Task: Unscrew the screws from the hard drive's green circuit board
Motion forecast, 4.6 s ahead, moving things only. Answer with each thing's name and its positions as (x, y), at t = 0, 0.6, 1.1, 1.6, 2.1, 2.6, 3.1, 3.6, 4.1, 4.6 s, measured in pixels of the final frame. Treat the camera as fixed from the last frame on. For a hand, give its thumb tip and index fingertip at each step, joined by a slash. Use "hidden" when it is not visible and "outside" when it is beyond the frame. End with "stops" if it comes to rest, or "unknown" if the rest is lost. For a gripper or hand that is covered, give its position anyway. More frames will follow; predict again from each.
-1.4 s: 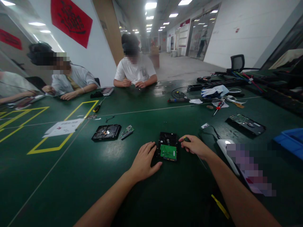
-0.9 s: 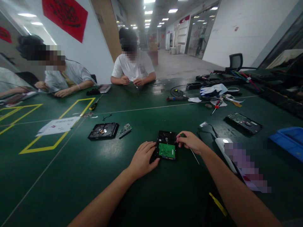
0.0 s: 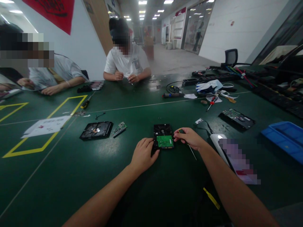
yellow and black screwdriver: (188, 144) (172, 134) (171, 134) (172, 134) (177, 133) (183, 142) (186, 121) (179, 123) (185, 123) (177, 126)
left hand: (157, 150)/(156, 143) (162, 152)/(160, 134) (162, 153)/(162, 137) (162, 153)/(162, 137) (162, 153)/(160, 135) (160, 149)/(156, 133) (160, 149)/(157, 132) (161, 149)/(159, 136) (161, 140)/(161, 139) (163, 150)/(165, 141)
right hand: (174, 135)/(174, 134) (168, 135)/(167, 135) (165, 136)/(165, 136) (168, 135)/(167, 135) (171, 133)/(171, 133) (171, 131)/(171, 129) (181, 123)/(185, 113) (177, 126)/(178, 113) (180, 126)/(187, 114) (175, 130)/(181, 119)

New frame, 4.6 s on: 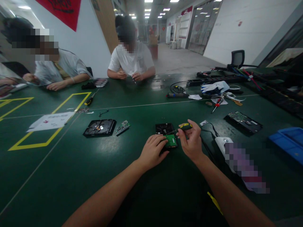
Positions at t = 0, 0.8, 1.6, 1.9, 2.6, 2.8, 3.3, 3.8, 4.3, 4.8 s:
black hard drive with green circuit board: (166, 135) (165, 131) (166, 136) (163, 135) (161, 137) (159, 136) stops
yellow and black screwdriver: (183, 127) (173, 137) (153, 119) (149, 121) (140, 130) (137, 131) (147, 120) (140, 119) (139, 107) (150, 110)
left hand: (167, 151)/(170, 141) (166, 145)/(167, 134) (154, 121)/(155, 125) (149, 123)/(151, 126) (140, 136)/(144, 136) (138, 136)/(141, 136) (147, 123)/(149, 127) (140, 122)/(143, 124) (147, 109)/(146, 107) (156, 116)/(152, 99)
right hand: (180, 131)/(188, 120) (170, 141)/(177, 130) (177, 127)/(176, 125) (169, 139)/(175, 123) (167, 152)/(172, 125) (168, 147)/(172, 125) (167, 146)/(163, 136) stops

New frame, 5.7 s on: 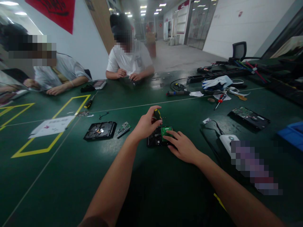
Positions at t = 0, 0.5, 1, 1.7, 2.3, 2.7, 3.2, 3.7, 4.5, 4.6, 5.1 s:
left hand: (161, 122)/(161, 108) (161, 122)/(162, 108) (162, 123)/(163, 108) (162, 124)/(165, 110) (165, 123)/(167, 112) (164, 116)/(168, 111) (166, 118)/(163, 114) (165, 117)/(166, 114) (165, 116)/(167, 114) (164, 115)/(167, 112) (166, 117)/(167, 114)

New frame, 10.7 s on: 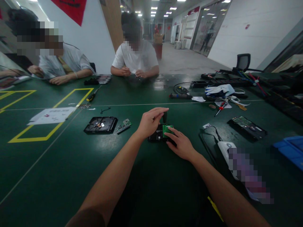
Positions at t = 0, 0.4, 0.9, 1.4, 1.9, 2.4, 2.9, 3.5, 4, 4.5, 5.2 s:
left hand: (163, 114)/(169, 110) (166, 116)/(169, 110) (166, 116)/(170, 110) (169, 118)/(168, 112) (165, 115)/(171, 109) (165, 115)/(172, 109) (167, 114)/(168, 112) (167, 114)/(169, 113) (169, 116)/(168, 113) (167, 113)/(171, 110) (166, 112)/(167, 111)

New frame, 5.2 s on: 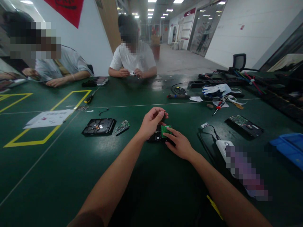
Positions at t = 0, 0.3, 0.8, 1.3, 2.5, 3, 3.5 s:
left hand: (164, 112)/(165, 112) (166, 114)/(165, 112) (166, 114)/(167, 113) (167, 116)/(169, 113) (167, 119)/(170, 115) stops

